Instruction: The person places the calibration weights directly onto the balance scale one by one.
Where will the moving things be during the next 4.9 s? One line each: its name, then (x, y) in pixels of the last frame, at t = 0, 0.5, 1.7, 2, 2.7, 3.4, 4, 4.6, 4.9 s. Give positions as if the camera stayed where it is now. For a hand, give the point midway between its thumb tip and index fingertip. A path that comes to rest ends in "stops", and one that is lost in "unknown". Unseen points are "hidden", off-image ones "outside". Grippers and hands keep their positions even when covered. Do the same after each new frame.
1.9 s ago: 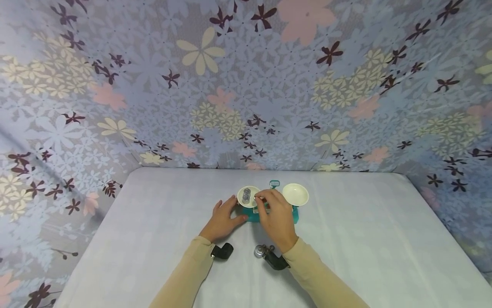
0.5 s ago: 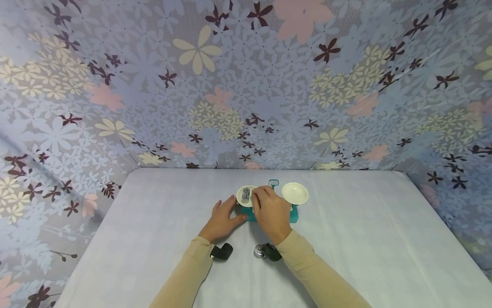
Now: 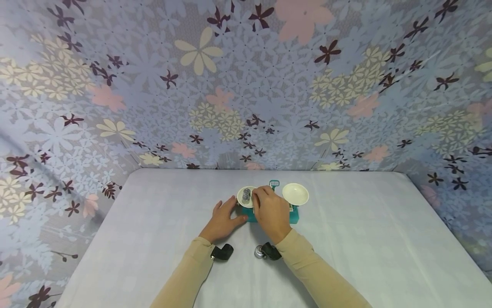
right hand: (259, 193) (259, 193) (266, 202) (268, 207) (280, 228) (280, 234) (278, 241) (277, 245) (278, 246)

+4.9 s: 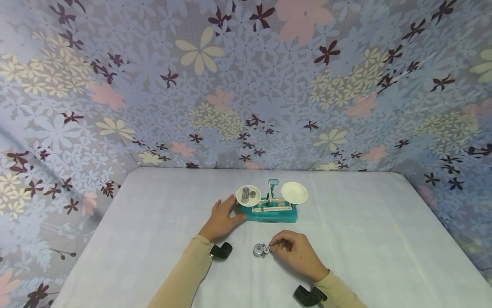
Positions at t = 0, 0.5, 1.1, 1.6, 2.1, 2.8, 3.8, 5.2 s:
small steel calibration weight: (271, 248) (271, 247) (272, 244) (271, 238) (271, 233) (266, 221) (260, 207) (254, 200)
right hand: (277, 245) (277, 242) (279, 238) (279, 234) (278, 230) (272, 219) (266, 206) (259, 197)

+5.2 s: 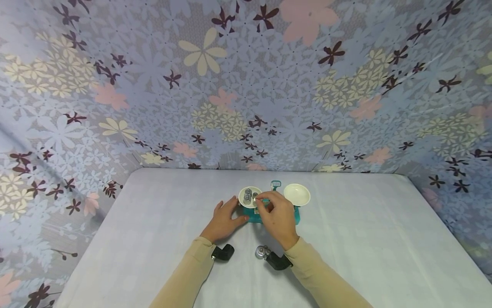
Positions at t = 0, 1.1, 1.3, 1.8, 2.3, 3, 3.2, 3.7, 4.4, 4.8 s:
right hand: (262, 198) (261, 199) (261, 199) (263, 206) (266, 216) (274, 229) (274, 233) (270, 241) (268, 245) (265, 247)

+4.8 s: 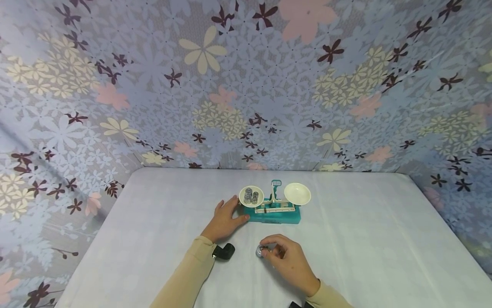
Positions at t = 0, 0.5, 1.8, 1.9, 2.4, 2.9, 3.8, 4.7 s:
large steel calibration weight: (261, 251) (261, 252) (262, 248) (262, 247) (266, 240) (272, 231) (277, 205) (287, 190)
right hand: (266, 246) (266, 247) (269, 242) (270, 241) (275, 236) (281, 227) (286, 202) (297, 187)

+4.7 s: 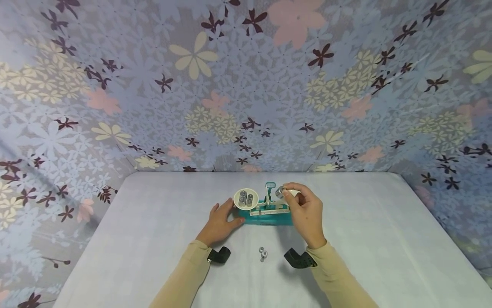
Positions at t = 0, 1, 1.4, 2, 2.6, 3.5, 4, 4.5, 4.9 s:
right hand: (290, 188) (295, 185) (295, 187) (295, 187) (295, 186) (281, 200) (275, 217) (271, 234) (270, 244)

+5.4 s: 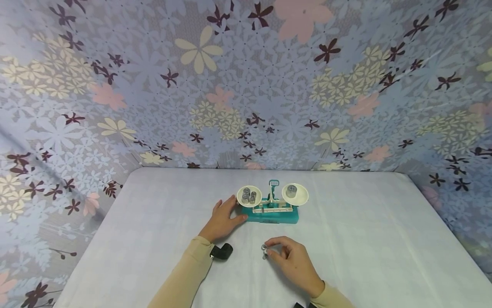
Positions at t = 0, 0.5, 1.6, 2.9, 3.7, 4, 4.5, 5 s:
tiny steel calibration weight: (266, 252) (266, 252) (266, 251) (273, 241) (281, 223) (285, 214) (289, 202) (293, 192)
right hand: (272, 247) (271, 248) (271, 248) (279, 236) (289, 221) (291, 213) (296, 201) (300, 190)

